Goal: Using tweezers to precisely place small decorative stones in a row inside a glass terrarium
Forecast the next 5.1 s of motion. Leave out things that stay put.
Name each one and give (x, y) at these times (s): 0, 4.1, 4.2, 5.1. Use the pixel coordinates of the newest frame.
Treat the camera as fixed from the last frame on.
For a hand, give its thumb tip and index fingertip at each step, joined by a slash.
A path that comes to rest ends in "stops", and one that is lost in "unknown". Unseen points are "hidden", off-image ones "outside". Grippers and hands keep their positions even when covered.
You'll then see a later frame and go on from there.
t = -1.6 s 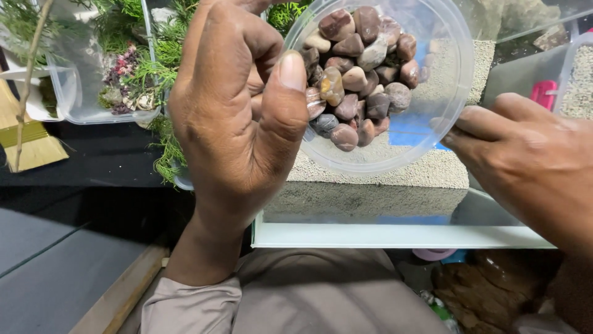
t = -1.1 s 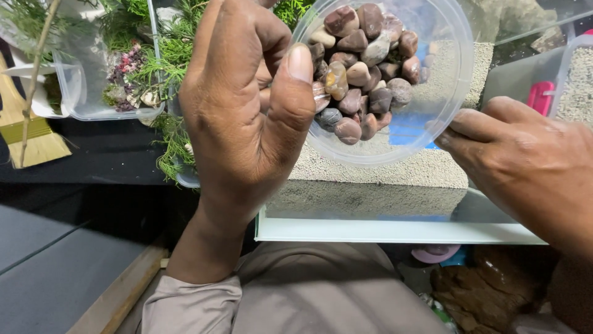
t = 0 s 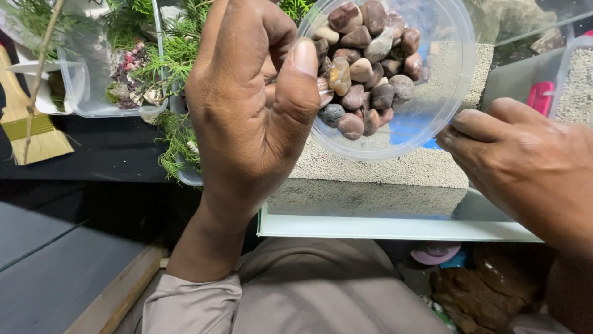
clear plastic cup of pebbles: (382, 67) (392, 89) (387, 88) (382, 77)
long metal tweezers: hidden (541, 121) (490, 155) (418, 152)
left hand: (300, 51)/(291, 67) (320, 77)/(300, 81) (314, 71)/(298, 78) (310, 59)/(300, 68)
right hand: (453, 143)/(453, 142) (581, 174)/(581, 152) (526, 187)/(520, 161) (450, 165)/(451, 152)

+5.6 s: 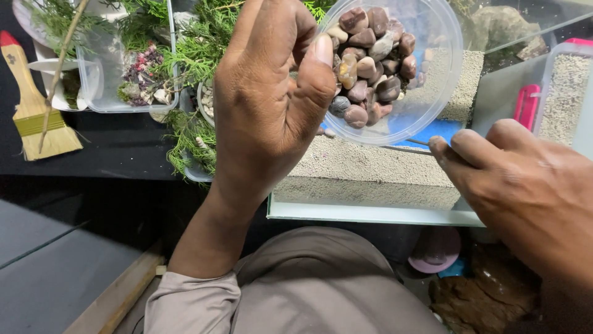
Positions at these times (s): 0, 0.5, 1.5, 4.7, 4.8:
clear plastic cup of pebbles: (384, 65) (381, 63) (382, 63) (404, 70) (405, 69)
long metal tweezers: (420, 147) (429, 143) (421, 137) hidden (496, 157)
left hand: (317, 46)/(307, 58) (318, 46)/(309, 55) (316, 47)/(307, 60) (355, 58)/(325, 60) (356, 63)/(320, 64)
right hand: (459, 167)/(442, 132) (463, 159)/(444, 127) (449, 148)/(445, 125) unknown

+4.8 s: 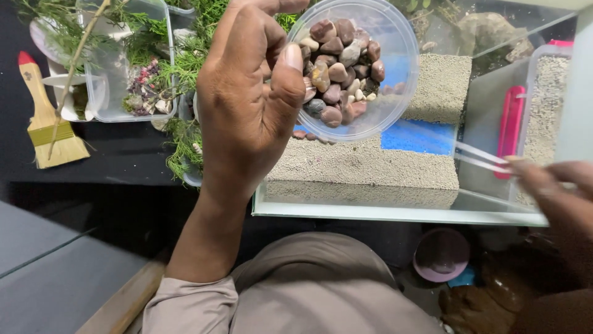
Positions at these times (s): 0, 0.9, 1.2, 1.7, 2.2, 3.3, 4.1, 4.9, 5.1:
long metal tweezers: (480, 157) (411, 145) (424, 148) (406, 133) (406, 136) (423, 135) (422, 137) (423, 148) (418, 152)
left hand: (290, 62)/(280, 68) (284, 45)/(279, 62) stops
right hand: (520, 201)/(513, 166) (464, 166)/(429, 134) (484, 170)/(447, 132) (428, 127)/(427, 118) (434, 138)/(426, 125) (469, 146)/(440, 117) (464, 150)/(439, 124) (470, 160)/(443, 133) (463, 169)/(436, 140)

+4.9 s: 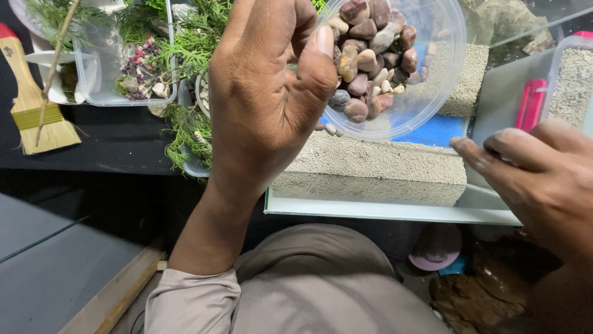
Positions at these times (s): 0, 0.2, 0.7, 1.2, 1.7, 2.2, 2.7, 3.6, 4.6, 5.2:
long metal tweezers: (439, 147) (432, 149) (430, 143) (450, 125) (448, 114) (448, 118) (434, 126) (439, 116) (435, 129) (433, 129)
left hand: (319, 38)/(309, 52) (317, 38)/(308, 50) (320, 35)/(311, 47) stops
right hand: (489, 161)/(462, 131) (479, 169)/(453, 138) (472, 164)/(449, 131) (475, 130)/(471, 115) (463, 110)/(473, 111) (467, 120)/(465, 111) (454, 129)/(451, 108) (461, 117)/(451, 96) (455, 135)/(453, 121) (451, 130)/(460, 125)

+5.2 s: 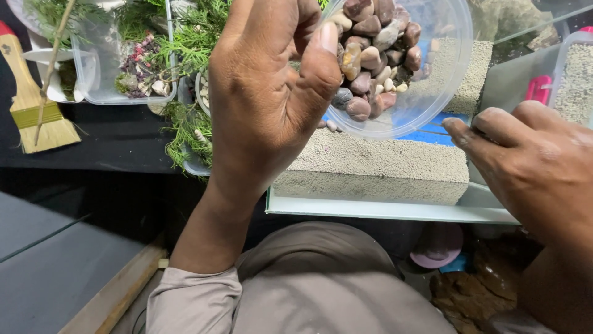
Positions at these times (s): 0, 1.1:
clear plastic cup of pebbles: (389, 54) (429, 76)
long metal tweezers: (435, 129) outside
left hand: (321, 36)/(312, 47) (396, 33)/(360, 33)
right hand: (454, 131)/(462, 126) outside/(591, 143)

